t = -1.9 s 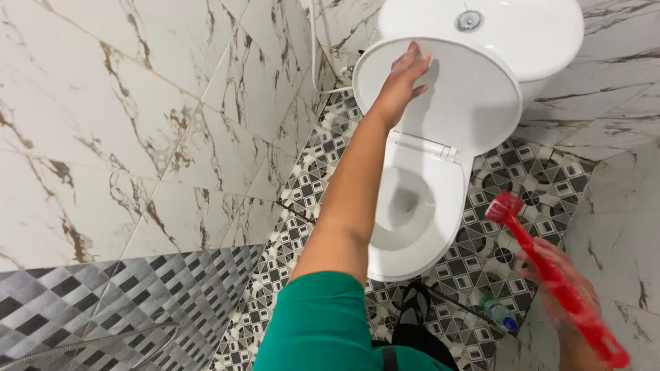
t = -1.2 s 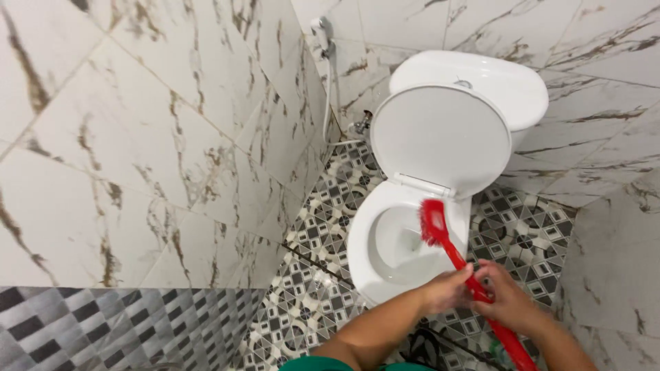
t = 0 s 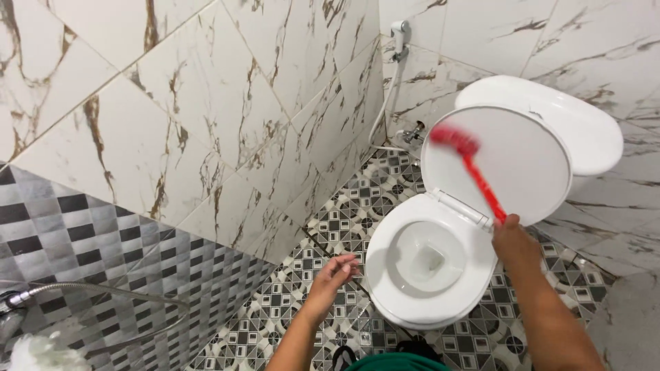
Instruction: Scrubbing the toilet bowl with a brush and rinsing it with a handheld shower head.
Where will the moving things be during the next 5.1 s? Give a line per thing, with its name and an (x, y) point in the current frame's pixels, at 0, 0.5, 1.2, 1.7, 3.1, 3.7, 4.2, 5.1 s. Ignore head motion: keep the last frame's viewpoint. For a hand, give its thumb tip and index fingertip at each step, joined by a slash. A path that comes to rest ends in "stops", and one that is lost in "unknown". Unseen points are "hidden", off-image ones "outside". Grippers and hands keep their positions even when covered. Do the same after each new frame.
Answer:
red toilet brush: (483, 185) (484, 221) (519, 237) (472, 208) (547, 194) (504, 207) (528, 280) (494, 272)
left hand: (347, 266)/(354, 257) (352, 256)/(357, 251) (367, 249)/(372, 243) (368, 256)/(372, 251) (355, 245)/(363, 237) (313, 222)/(322, 217) (348, 234)/(357, 229) (343, 252)/(349, 245)
right hand: (495, 224)/(507, 230) (500, 231)/(516, 236) (542, 278)/(559, 287) (484, 220)/(498, 224) (546, 249)/(566, 261) (505, 233)/(517, 246) (536, 295)/(551, 308) (537, 305)/(537, 285)

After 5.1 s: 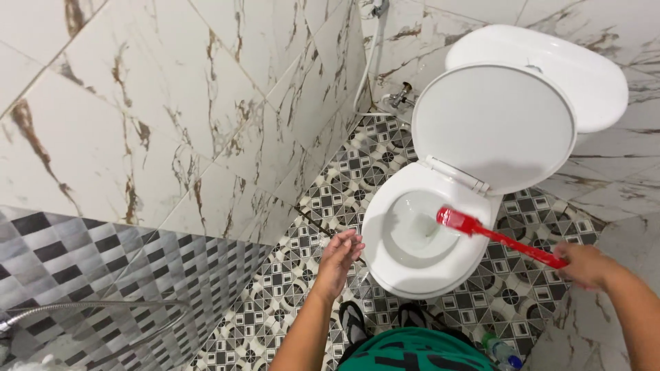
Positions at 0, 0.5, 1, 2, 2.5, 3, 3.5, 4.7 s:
red toilet brush: (507, 241) (488, 205) (493, 205) (514, 223) (424, 225) (436, 204) (438, 202) (497, 257)
left hand: (348, 241)/(354, 232) (335, 241)/(341, 231) (327, 244)/(331, 233) (317, 254)/(322, 242) (303, 275)/(306, 262) (294, 286)/(296, 270) (287, 281)/(289, 266) (299, 198)/(308, 192)
right hand: (556, 272)/(554, 251) (525, 233)/(524, 226) (531, 244)/(531, 230) (551, 265)/(557, 250) (460, 243)/(469, 239) (468, 231)/(480, 239) (462, 237)/(477, 242) (508, 303)/(523, 318)

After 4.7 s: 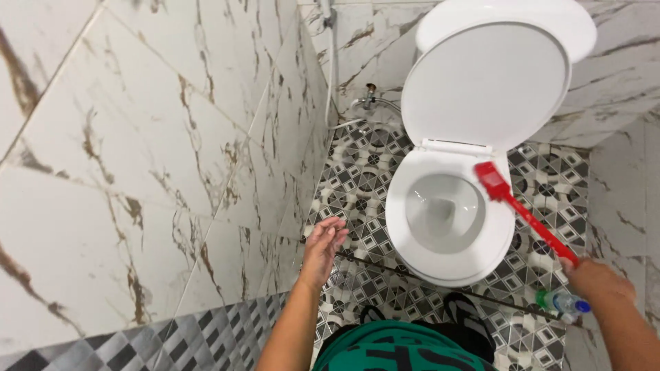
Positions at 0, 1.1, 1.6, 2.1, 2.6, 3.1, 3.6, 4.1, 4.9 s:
red toilet brush: (531, 220) (534, 278) (538, 278) (521, 285) (496, 298) (477, 300) (516, 307) (508, 310) (524, 248)
left hand: (331, 229)/(336, 220) (342, 244)/(347, 234) (362, 299)/(364, 285) (361, 324)/(363, 309) (353, 321)/(355, 307) (327, 291)/(331, 279) (320, 270)/(326, 260) (323, 259)/(329, 251) (329, 266)/(331, 254)
right hand: (564, 260)/(583, 269) (568, 325)/(586, 336) (570, 321)/(588, 341) (566, 328)/(583, 340) (550, 336)/(564, 337) (521, 347)/(535, 355) (535, 360)/outside (532, 361)/outside (572, 280)/(593, 285)

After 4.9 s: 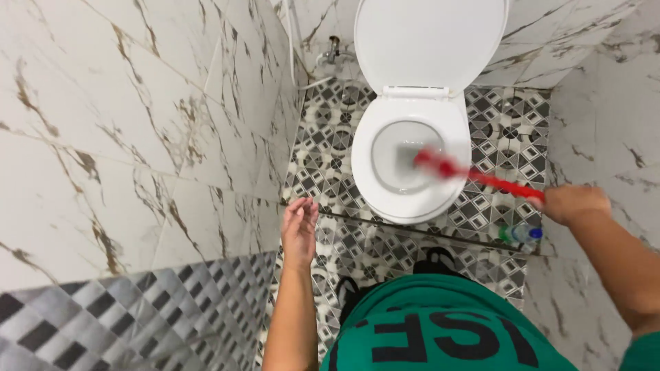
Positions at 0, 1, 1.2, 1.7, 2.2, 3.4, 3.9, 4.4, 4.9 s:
red toilet brush: (488, 180) (390, 168) (391, 157) (406, 146) (413, 157) (418, 137) (409, 149) (454, 183) (412, 200)
left hand: (300, 211)/(301, 201) (311, 253)/(307, 243) (308, 262)/(304, 251) (300, 274)/(297, 264) (303, 267)/(300, 257) (300, 259)/(295, 247) (295, 247)/(292, 234) (259, 220)/(260, 208) (243, 208)/(246, 196)
right hand: (531, 202)/(551, 206) (428, 161)/(440, 155) (436, 158)/(455, 155) (454, 145)/(475, 136) (462, 162)/(483, 155) (448, 173)/(465, 178) (442, 170)/(457, 170) (487, 197)/(506, 201) (452, 228)/(450, 222)

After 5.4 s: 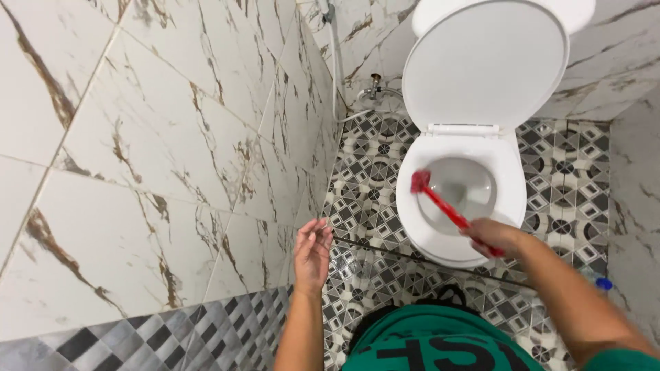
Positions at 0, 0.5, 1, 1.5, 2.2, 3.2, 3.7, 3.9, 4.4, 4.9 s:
red toilet brush: (452, 213) (460, 227) (443, 244) (470, 224) (444, 206) (454, 203) (431, 215) (466, 235) (478, 201) (467, 202)
left hand: (312, 235)/(313, 222) (330, 217)/(332, 208) (328, 200)/(332, 191) (337, 196)/(341, 188) (315, 201)/(317, 193) (321, 206)/(323, 199) (327, 203)/(330, 195) (330, 201)/(334, 194) (327, 207)/(331, 199) (321, 205)/(325, 197)
right hand: (463, 229)/(465, 236) (491, 250)/(488, 240) (465, 270)/(464, 257) (486, 237)/(491, 240) (440, 225)/(438, 225) (447, 235)/(446, 231) (435, 237)/(433, 232) (458, 268)/(459, 254) (473, 267)/(474, 264) (434, 232)/(434, 231)

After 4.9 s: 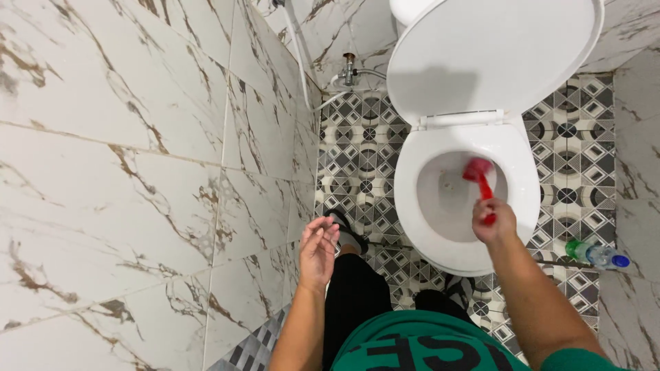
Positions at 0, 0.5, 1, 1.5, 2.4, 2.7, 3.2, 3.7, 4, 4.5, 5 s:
red toilet brush: (485, 189) (472, 232) (461, 220) (455, 196) (467, 230) (442, 205) (504, 191) (441, 204) (438, 195) (439, 171) (430, 171)
left hand: (319, 231)/(321, 220) (325, 228)/(327, 217) (318, 233)/(319, 223) (315, 235)/(315, 225) (314, 224)/(316, 214) (315, 224)/(317, 214) (364, 207)/(369, 194) (344, 218)/(346, 207) (394, 243)/(400, 221) (444, 206)/(442, 193) (435, 202)/(433, 190)
right hand: (450, 228)/(449, 227) (493, 241)/(493, 236) (479, 250)/(484, 250) (447, 218)/(446, 215) (483, 238)/(486, 226) (459, 245)/(457, 233) (524, 236)/(524, 220) (440, 230)/(442, 224) (433, 207)/(433, 209) (501, 101)/(508, 101) (488, 4)/(507, 8)

